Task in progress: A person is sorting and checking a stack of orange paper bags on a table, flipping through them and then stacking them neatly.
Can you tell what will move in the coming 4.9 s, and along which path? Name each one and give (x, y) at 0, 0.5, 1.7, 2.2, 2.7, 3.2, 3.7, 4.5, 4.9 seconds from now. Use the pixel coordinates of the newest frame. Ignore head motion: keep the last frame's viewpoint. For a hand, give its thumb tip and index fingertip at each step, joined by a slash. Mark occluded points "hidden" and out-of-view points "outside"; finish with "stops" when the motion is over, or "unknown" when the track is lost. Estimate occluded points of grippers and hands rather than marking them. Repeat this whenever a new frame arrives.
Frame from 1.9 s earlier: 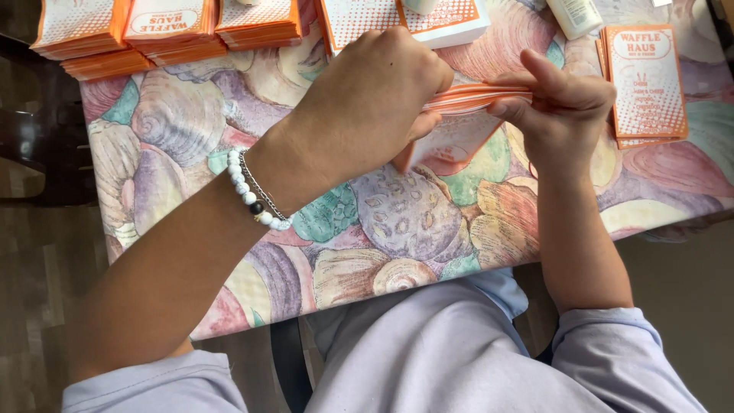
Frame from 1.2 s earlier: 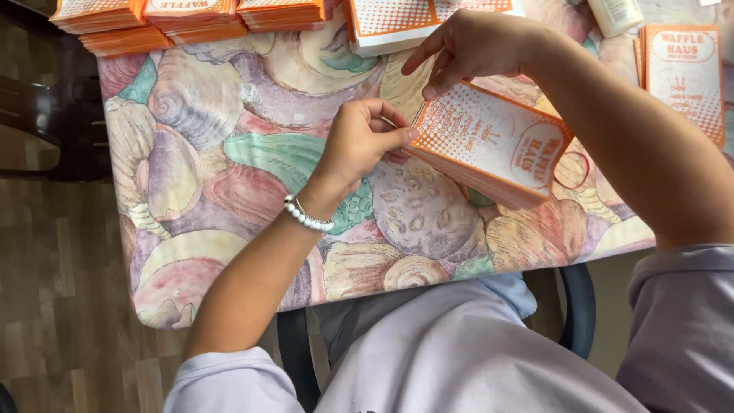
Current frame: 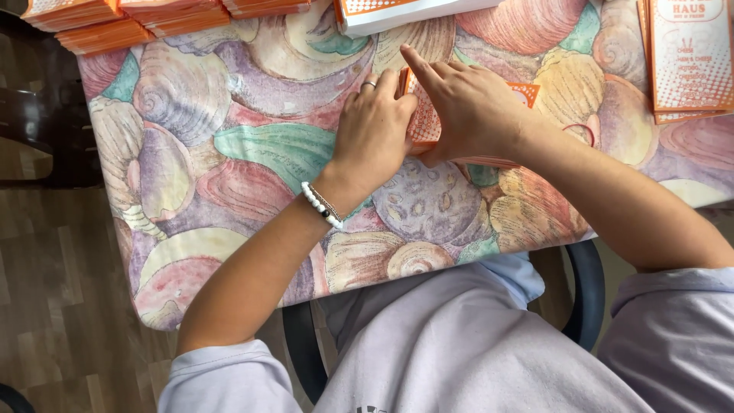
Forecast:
left hand: (402, 129)/(400, 122) (416, 177)/(395, 127) (401, 164)/(408, 128) stops
right hand: (413, 160)/(405, 43) (452, 172)/(444, 35) (514, 170)/(576, 74) (534, 163)/(557, 81) (528, 162)/(565, 85) (547, 146)/(541, 94) (521, 164)/(530, 92) (514, 156)/(535, 92) (525, 158)/(536, 90)

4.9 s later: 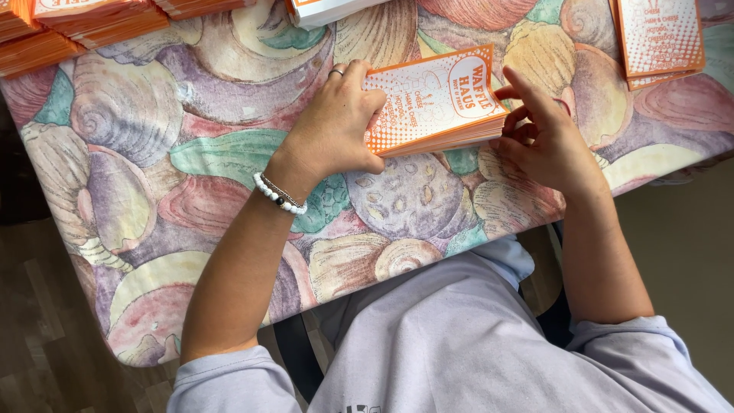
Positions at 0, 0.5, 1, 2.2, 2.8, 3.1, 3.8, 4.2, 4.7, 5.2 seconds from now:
left hand: (375, 164)/(365, 125) (379, 175)/(379, 115) (379, 173)/(395, 78) (385, 174)/(390, 84) (411, 122)/(402, 64) (417, 127)/(409, 66) (425, 136)/(413, 69) (430, 136)/(410, 68) (406, 120)/(399, 67) (397, 123)/(390, 54)
right hand: (502, 142)/(506, 72) (463, 176)/(437, 37) (462, 161)/(408, 47) (413, 141)/(403, 82) (422, 138)/(403, 92) (458, 149)/(436, 147) (460, 124)/(469, 52) (408, 120)/(411, 55) (403, 132)/(402, 75) (396, 107)/(406, 70)

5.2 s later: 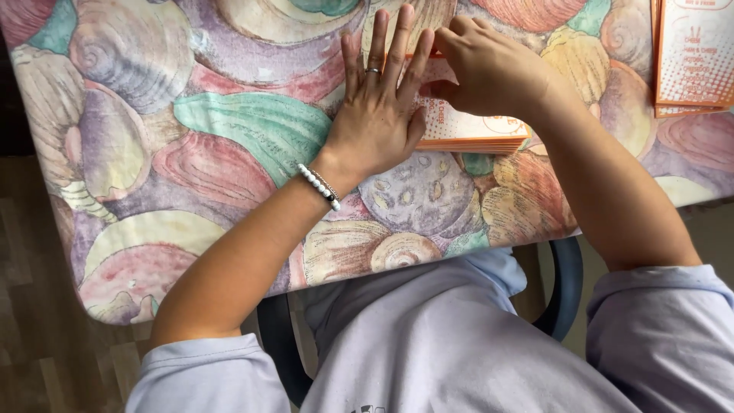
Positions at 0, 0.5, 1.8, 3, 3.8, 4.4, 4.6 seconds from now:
stack of orange and white paper bags: (454, 103) (447, 103) (478, 27) (473, 36) (477, 25) (474, 27) (473, 33)
left hand: (420, 109)/(428, 34) (420, 107)/(429, 31) (470, 40)/outside (457, 6)/outside outside (475, 59)/outside (465, 54)/(451, 4)
right hand: (421, 93)/(437, 56) (416, 88)/(424, 66) (496, 85)/outside (503, 19)/outside (542, 33)/outside (509, 43)/outside (505, 50)/outside

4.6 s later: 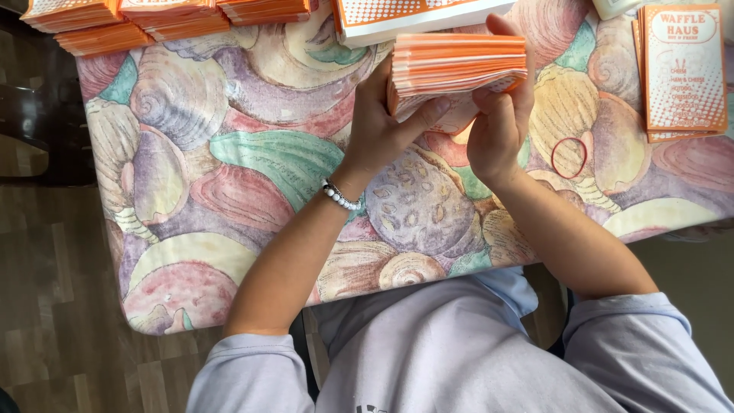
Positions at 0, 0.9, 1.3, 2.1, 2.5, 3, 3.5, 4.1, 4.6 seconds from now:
stack of orange and white paper bags: (454, 83) (444, 87) (437, 77) (451, 83) (448, 82) (452, 85) (455, 89) (460, 113) (458, 108)
red rubber band: (569, 157) (569, 157) (569, 157) (569, 157) (569, 157) (569, 157) (574, 149) (624, 67) (542, 78)
left hand: (447, 100)/(434, 61) (400, 112)/(404, 95) (423, 113)/(404, 58) (428, 104)/(415, 86) (431, 111)/(393, 39) (436, 90)/(409, 100) (440, 99)/(430, 95) (443, 120)/(440, 108) (443, 116)/(416, 125)
right hand: (483, 95)/(494, 23) (473, 65)/(481, 42) (468, 71)/(479, 50) (477, 121)/(490, 23) (460, 85)/(450, 76) (549, 91)/(551, 29) (578, 130)/(580, 133) (622, 89)/(639, 30) (505, 173)/(551, 72)

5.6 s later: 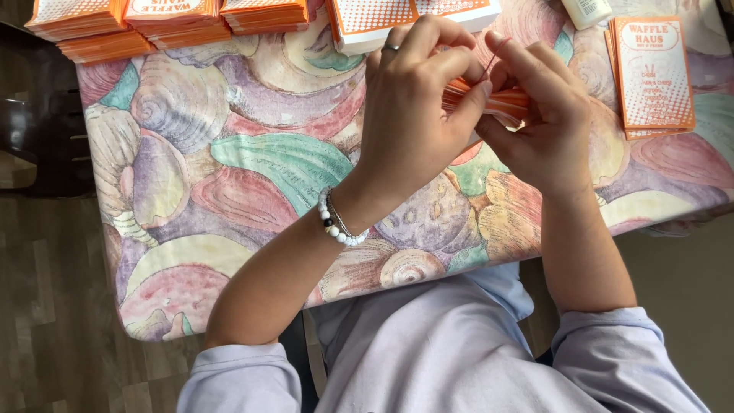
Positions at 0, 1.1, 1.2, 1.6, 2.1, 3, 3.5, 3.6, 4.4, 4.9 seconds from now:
stack of orange and white paper bags: (476, 109) (462, 117) (460, 119) (461, 111) (465, 114) (453, 108) (451, 108) (450, 105) (441, 91) (443, 88)
red rubber band: (489, 65) (392, 50) (368, 75) (375, 119) hidden hidden (383, 115) (391, 114) (438, 108) (435, 105)
left hand: (483, 85)/(475, 87) (370, 139)/(390, 19) (368, 140)/(389, 19) (409, 142)/(413, 75) (454, 165)/(426, 94) (443, 119)/(417, 100) (432, 113)/(407, 96) (434, 111)/(399, 104) (410, 105)/(405, 87) (414, 111)/(400, 118)
right hand: (475, 95)/(492, 35) (479, 123)/(498, 58) (481, 127)/(495, 63) (479, 123)/(501, 45) (482, 118)/(509, 34) (476, 112)/(518, 10) (482, 107)/(510, 24) (487, 109)/(510, 25) (447, 117)/(479, 65) (456, 120)/(460, 112)

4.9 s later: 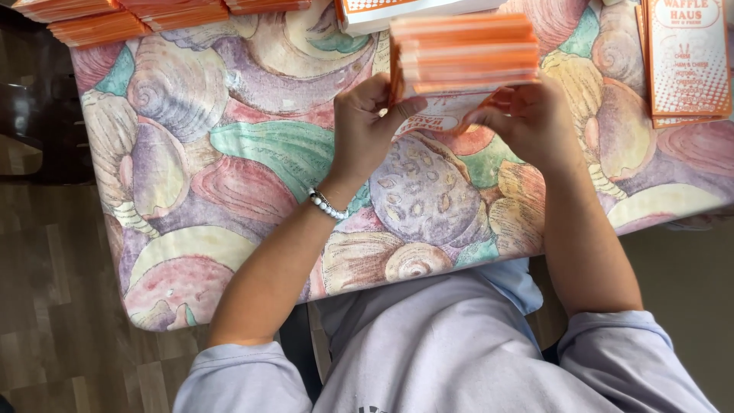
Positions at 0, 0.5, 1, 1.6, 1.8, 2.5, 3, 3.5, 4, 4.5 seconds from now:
stack of orange and white paper bags: (456, 76) (446, 72) (455, 76) (448, 79) (459, 78) (456, 89) (455, 91) (461, 88) (458, 83) (404, 81)
red rubber band: (447, 95) (446, 91) (442, 100) (440, 90) hidden hidden hidden hidden (452, 78) (396, 86)
left hand: (424, 101)/(409, 109) (442, 101)/(425, 91) (431, 115)/(422, 115) (409, 117)/(406, 105) (415, 114)/(408, 101) (441, 112)/(416, 102) (449, 117)/(409, 143) (442, 117)/(412, 142) (413, 120)/(414, 104) (364, 130)/(370, 114)
right hand: (470, 110)/(474, 102) (467, 103)/(473, 114) (467, 112)/(468, 107) (487, 91)/(495, 79) (493, 83)/(499, 90) (457, 118)/(448, 111) (453, 126)/(445, 114) (475, 121)/(463, 107) (466, 135)/(458, 109) (438, 77)/(432, 68)

